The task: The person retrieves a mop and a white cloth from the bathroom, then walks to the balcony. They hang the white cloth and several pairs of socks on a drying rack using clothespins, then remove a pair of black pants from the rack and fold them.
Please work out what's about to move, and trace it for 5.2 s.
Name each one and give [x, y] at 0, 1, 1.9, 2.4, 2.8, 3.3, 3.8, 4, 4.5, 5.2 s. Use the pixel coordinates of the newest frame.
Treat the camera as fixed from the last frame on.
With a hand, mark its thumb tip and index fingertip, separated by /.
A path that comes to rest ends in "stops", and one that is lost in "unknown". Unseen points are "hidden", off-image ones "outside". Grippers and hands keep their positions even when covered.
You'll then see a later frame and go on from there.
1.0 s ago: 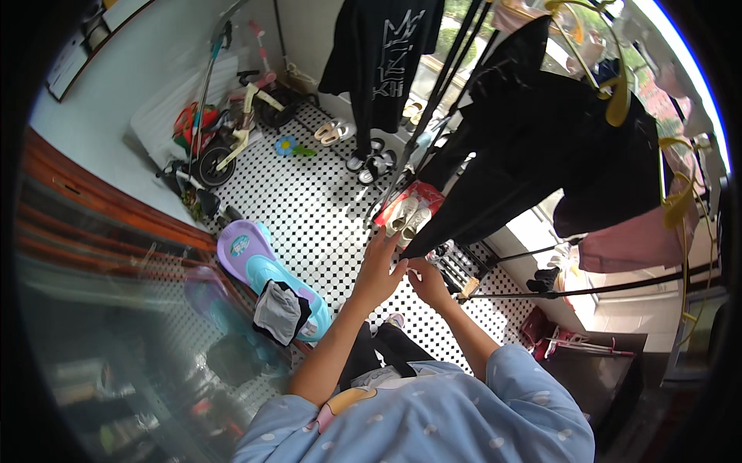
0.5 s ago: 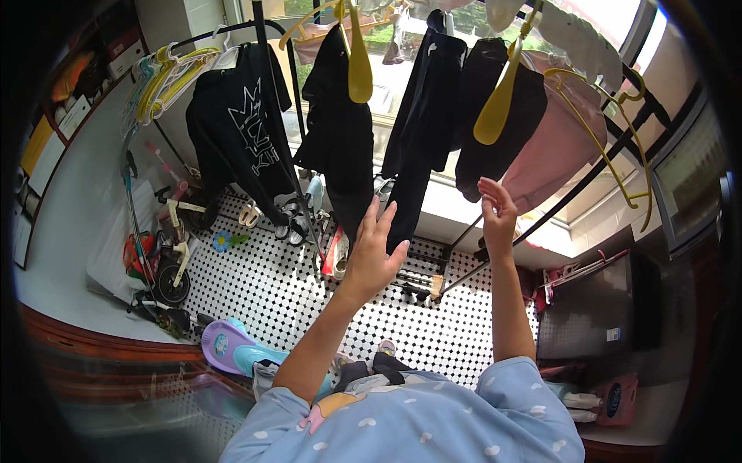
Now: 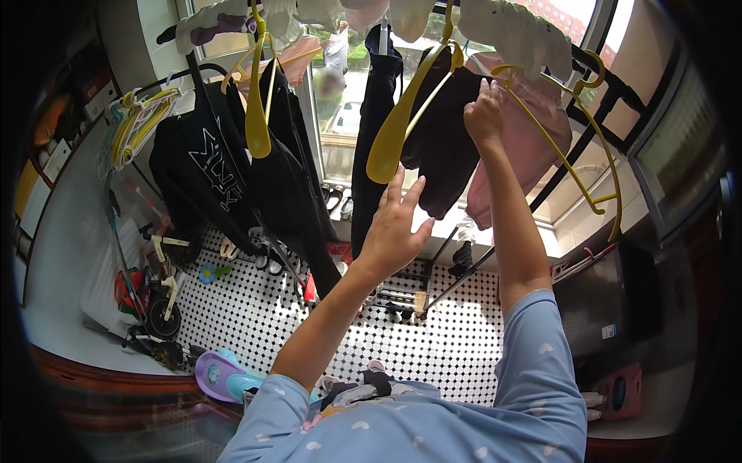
dark brown shorts: [444, 137] [452, 160] [414, 301] [400, 339] [377, 331] [409, 324] [405, 286] [385, 310] [368, 320] [365, 292]
teal wire hanger: hidden [483, 107] [434, 243] [439, 307] [438, 323] [444, 318] [443, 295] [474, 280] [568, 117] [550, 130]
left hand: [430, 221]/[419, 180] [438, 210]/[434, 184] [426, 233]/[434, 230] [447, 300]/[458, 294] [452, 326]/[464, 313] [426, 327]/[420, 303] [408, 300]/[406, 289] [384, 295]/[389, 289] [376, 292]/[378, 292] [326, 273]/[351, 264]
right hand: [476, 101]/[487, 80] [473, 156]/[482, 150] [450, 310]/[464, 309] [441, 333]/[423, 299] [476, 313]/[439, 314] [468, 307]/[441, 320] [481, 287]/[448, 304] [512, 272]/[482, 292] [596, 98]/[567, 119] [423, 266]/[425, 239]

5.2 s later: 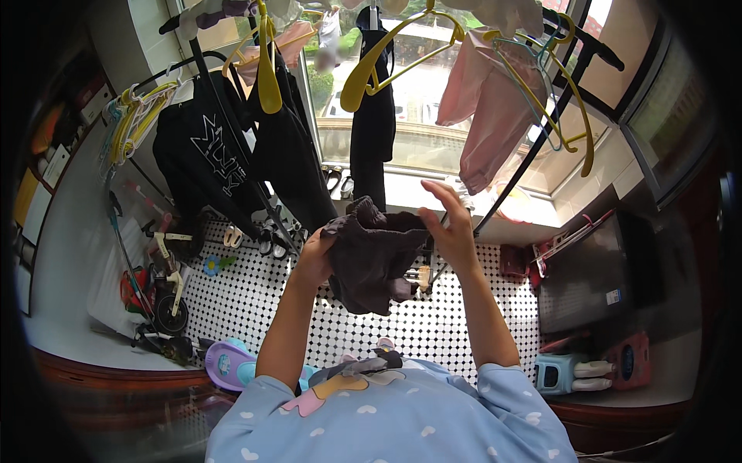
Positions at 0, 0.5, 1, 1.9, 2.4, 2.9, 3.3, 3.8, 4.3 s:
dark brown shorts: [371, 255] [341, 293] [332, 297] [326, 313] [332, 320] [331, 324] [320, 323] [321, 329] [344, 323]
left hand: [333, 226]/[357, 220] [323, 267]/[312, 261] [312, 290]/[317, 281] [303, 307]/[312, 301] [314, 322]/[315, 316] [320, 330]/[320, 317] [300, 319]/[308, 313] [304, 324]/[308, 321] [323, 324]/[326, 312]
right hand: [425, 214]/[425, 187] [343, 263]/[344, 256] [352, 282]/[340, 274] [335, 304]/[331, 295] [334, 309]/[329, 305] [338, 308]/[331, 303] [338, 319]/[332, 304] [330, 322]/[325, 312] [359, 309]/[342, 304]

